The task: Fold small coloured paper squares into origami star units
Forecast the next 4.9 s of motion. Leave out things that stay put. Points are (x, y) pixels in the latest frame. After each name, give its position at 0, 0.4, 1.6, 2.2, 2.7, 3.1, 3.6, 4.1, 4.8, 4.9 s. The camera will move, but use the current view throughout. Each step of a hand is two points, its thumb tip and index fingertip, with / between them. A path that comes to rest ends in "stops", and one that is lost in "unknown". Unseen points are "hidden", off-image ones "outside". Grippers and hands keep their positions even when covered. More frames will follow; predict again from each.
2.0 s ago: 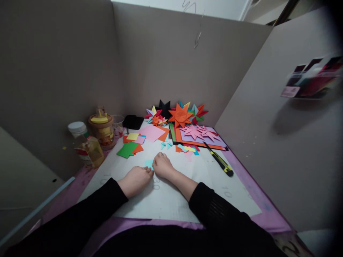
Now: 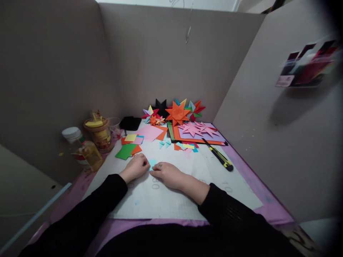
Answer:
light blue paper square: (152, 164) (152, 164) (152, 164) (154, 156) (154, 168) (153, 164) (154, 165) (153, 170) (157, 163) (157, 163)
left hand: (148, 164)/(147, 167) (148, 164)/(147, 167) (148, 160)/(147, 156) (150, 157)/(148, 153) (155, 164)/(153, 157) (152, 161)/(149, 157) (153, 161)/(152, 159) (155, 163)/(156, 160) stops
right hand: (154, 176)/(150, 175) (154, 176)/(150, 175) (157, 177)/(150, 177) (160, 160)/(161, 164) (161, 165)/(162, 168) (164, 163)/(158, 159) (162, 162)/(158, 160) (160, 165)/(156, 166) (162, 161)/(163, 161) (162, 162)/(163, 161)

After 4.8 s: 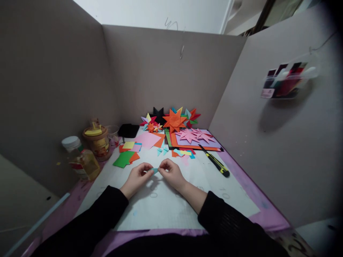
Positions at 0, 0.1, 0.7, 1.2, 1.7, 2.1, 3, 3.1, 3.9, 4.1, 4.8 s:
left hand: (154, 171)/(153, 170) (153, 171)/(152, 170) (152, 170)/(152, 172) (153, 173)/(154, 175) (152, 170)/(152, 174) (154, 174)/(153, 177) (145, 161)/(144, 165) (149, 164)/(148, 169) (150, 166)/(152, 166) (153, 169)/(153, 168) (152, 171)/(151, 175)
right hand: (160, 169)/(161, 168) (160, 169)/(161, 169) (162, 170)/(159, 171) (158, 171)/(158, 166) (160, 165)/(161, 161) (158, 168)/(159, 171) (157, 168)/(158, 165) (156, 169)/(157, 168) (157, 168)/(156, 165) (156, 170)/(156, 170) (157, 171)/(158, 162)

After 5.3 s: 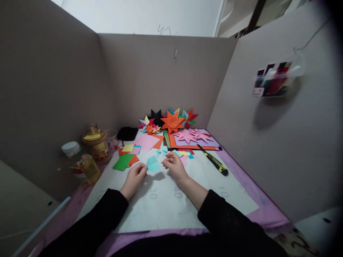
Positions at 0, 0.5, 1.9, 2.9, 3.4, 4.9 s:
right hand: (165, 164)/(166, 157) (159, 169)/(157, 169) (157, 169)/(160, 168) (162, 164)/(162, 160) (157, 168)/(155, 169) (160, 167)/(159, 171)

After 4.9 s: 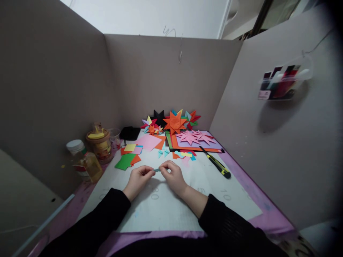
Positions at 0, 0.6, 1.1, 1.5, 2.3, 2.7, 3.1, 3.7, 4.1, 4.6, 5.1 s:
left hand: (155, 172)/(154, 173) (155, 173)/(154, 175) (154, 172)/(153, 175) (155, 172)/(153, 176) (156, 172)/(154, 176) (155, 172)/(154, 177) (154, 171)/(153, 175) (153, 167)/(154, 166) (154, 169)/(152, 166) (154, 169)/(150, 168) (153, 167)/(151, 169)
right hand: (163, 168)/(161, 172) (162, 168)/(161, 171) (157, 173)/(159, 164) (160, 170)/(163, 162) (159, 166)/(162, 170) (160, 166)/(161, 166) (155, 174)/(160, 176) (160, 166)/(161, 167) (159, 167)/(157, 165) (157, 169)/(158, 171) (158, 168)/(160, 169)

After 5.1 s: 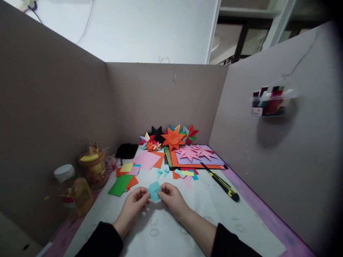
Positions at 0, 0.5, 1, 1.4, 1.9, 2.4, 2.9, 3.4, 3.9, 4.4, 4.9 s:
light blue paper square: (154, 191) (152, 197) (152, 195) (155, 194) (154, 192) (155, 199) stops
left hand: (152, 193)/(150, 195) (151, 192)/(150, 185) (151, 193)/(149, 193) (152, 196)/(148, 195) (149, 199)/(150, 199) (151, 216)/(158, 213) (152, 216)/(160, 213) (152, 217)/(158, 218) (153, 218)/(159, 216) (155, 217)/(162, 210) (154, 218)/(162, 212)
right hand: (158, 193)/(160, 194) (156, 196)/(158, 192) (156, 195)/(157, 192) (160, 194)/(156, 183) (160, 197)/(156, 200) (161, 202)/(160, 202) (159, 199)/(159, 198) (157, 195)/(157, 195) (157, 194)/(157, 194) stops

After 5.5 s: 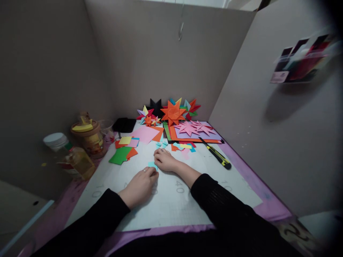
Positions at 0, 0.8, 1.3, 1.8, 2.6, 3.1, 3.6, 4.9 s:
left hand: (153, 181)/(160, 177) (155, 187)/(160, 174) (155, 185)/(159, 175) (145, 176)/(148, 178) (146, 175)/(153, 177) (149, 171)/(151, 173) (151, 169)/(150, 171) (151, 168)/(150, 169)
right hand: (155, 161)/(155, 162) (156, 165)/(159, 154) (159, 168)/(155, 170) (160, 169)/(155, 171) (160, 171)/(153, 174) (160, 176)/(152, 177) (161, 180)/(155, 180) (162, 178)/(156, 181)

